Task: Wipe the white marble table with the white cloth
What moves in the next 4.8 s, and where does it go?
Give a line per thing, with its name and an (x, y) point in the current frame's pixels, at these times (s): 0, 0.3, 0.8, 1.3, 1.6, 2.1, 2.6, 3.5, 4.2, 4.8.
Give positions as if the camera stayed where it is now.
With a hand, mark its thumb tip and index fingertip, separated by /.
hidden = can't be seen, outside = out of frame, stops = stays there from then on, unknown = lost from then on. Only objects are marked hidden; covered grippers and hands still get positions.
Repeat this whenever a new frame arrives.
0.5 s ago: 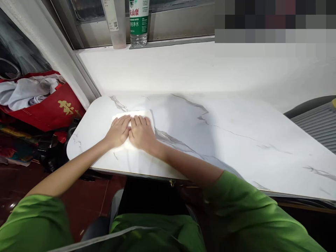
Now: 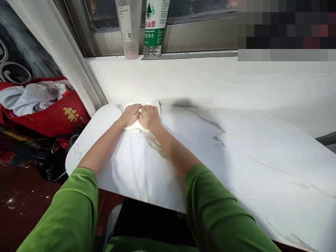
white cloth: (141, 115) (138, 126) (105, 159) (118, 118) (124, 114) (145, 161) (164, 129) (190, 170) (199, 120) (205, 142)
left hand: (139, 112)/(142, 106) (136, 122)/(140, 115) (102, 154)/(110, 142) (117, 112)/(121, 108) (123, 109)/(126, 105) (143, 152)/(147, 139) (162, 124)/(166, 116) (188, 162)/(191, 147) (198, 115)/(200, 110) (207, 138)/(206, 126)
right hand: (141, 113)/(142, 108) (137, 124)/(139, 117) (102, 157)/(107, 147) (118, 115)/(119, 109) (124, 111)/(126, 105) (145, 157)/(146, 140) (167, 127)/(165, 117) (193, 167)/(189, 148) (203, 117)/(198, 109) (211, 140)/(204, 127)

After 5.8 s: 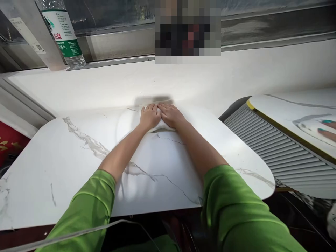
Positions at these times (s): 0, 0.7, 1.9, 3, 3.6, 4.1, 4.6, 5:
white cloth: (158, 116) (195, 171) (172, 138) (140, 117) (124, 178) (118, 133) (116, 130) (99, 182)
left hand: (156, 110)/(157, 105) (199, 170)/(192, 150) (171, 134)/(171, 124) (137, 112)/(140, 108) (120, 170)/(126, 155) (115, 128)/(119, 121) (112, 127)/(116, 121) (94, 178)/(101, 162)
right hand: (161, 112)/(157, 105) (201, 170)/(190, 149) (174, 135)/(168, 124) (140, 113)/(138, 108) (123, 173)/(122, 155) (117, 130)/(117, 121) (116, 128)/(115, 120) (97, 181)/(99, 161)

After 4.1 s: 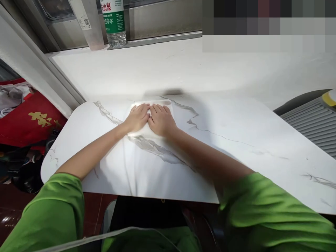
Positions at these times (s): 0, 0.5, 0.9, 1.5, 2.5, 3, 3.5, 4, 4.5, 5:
white cloth: (149, 119) (147, 116) (136, 164) (125, 111) (88, 164) (101, 113) (97, 126) (71, 164) (98, 116) (114, 127)
left hand: (148, 114)/(151, 108) (144, 112)/(147, 106) (132, 160)/(136, 145) (122, 107)/(127, 103) (82, 160)/(89, 146) (98, 108)/(103, 104) (92, 122)/(98, 115) (63, 160)/(72, 146) (94, 111)/(98, 106) (110, 124)/(114, 115)
right hand: (150, 116)/(148, 107) (148, 114)/(147, 106) (135, 162)/(134, 145) (125, 108)/(124, 104) (86, 165)/(87, 147) (99, 110)/(102, 104) (94, 125)/(98, 115) (65, 163)/(71, 147) (96, 113)/(98, 106) (113, 126)/(113, 116)

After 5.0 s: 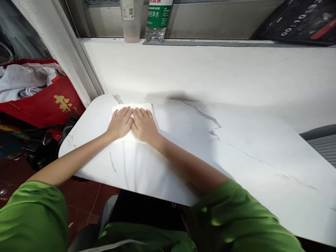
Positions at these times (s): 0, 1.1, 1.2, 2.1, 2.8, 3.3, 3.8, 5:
white cloth: (132, 122) (162, 105) (162, 107) (192, 140) (197, 132) (226, 168) (212, 116) (263, 130)
left hand: (129, 118)/(133, 110) (161, 101)/(163, 96) (162, 103)/(164, 98) (193, 136)/(194, 123) (199, 129)/(200, 118) (235, 168)/(233, 148) (216, 111)/(215, 102) (271, 126)/(267, 115)
right hand: (133, 121)/(133, 111) (164, 103)/(161, 96) (165, 105)/(162, 98) (201, 135)/(191, 125) (206, 129)/(197, 120) (241, 166)/(231, 148) (220, 111)/(211, 103) (273, 127)/(259, 114)

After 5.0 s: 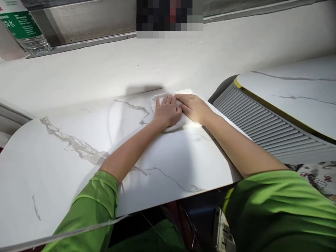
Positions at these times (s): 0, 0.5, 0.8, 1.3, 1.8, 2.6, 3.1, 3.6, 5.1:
white cloth: (176, 110) (165, 106) (159, 137) (148, 129) (141, 114) (116, 144) (111, 118) (101, 183) (77, 178)
left hand: (176, 106)/(174, 97) (166, 101)/(165, 93) (158, 133)/(158, 120) (146, 126)/(147, 114) (139, 111)/(140, 103) (111, 140)/(114, 127) (106, 116)/(109, 107) (95, 182)/(99, 160) (71, 180)/(77, 159)
right hand: (179, 105)/(170, 98) (169, 100)/(162, 94) (163, 131)/(156, 119) (150, 123)/(145, 114) (143, 109)/(138, 103) (117, 137)/(114, 128) (111, 114)/(109, 108) (101, 178)/(99, 158) (74, 178)/(74, 160)

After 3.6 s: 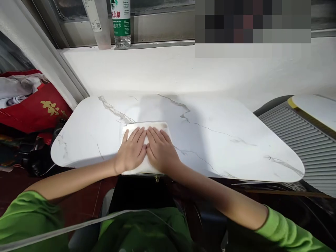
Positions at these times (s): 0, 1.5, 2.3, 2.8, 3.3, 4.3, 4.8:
white cloth: (146, 148) (127, 139) (117, 106) (114, 115) (92, 147) (96, 110) (96, 147)
left hand: (145, 144)/(147, 131) (124, 139)/(128, 127) (115, 103)/(119, 98) (111, 113)/(114, 106) (88, 146)/(93, 134) (93, 108)/(98, 102) (93, 147)/(97, 134)
right hand: (149, 143)/(146, 130) (127, 138)/(126, 127) (118, 102)/(117, 99) (114, 111)/(114, 106) (90, 145)/(92, 131) (95, 107)/(98, 101) (94, 147)/(96, 132)

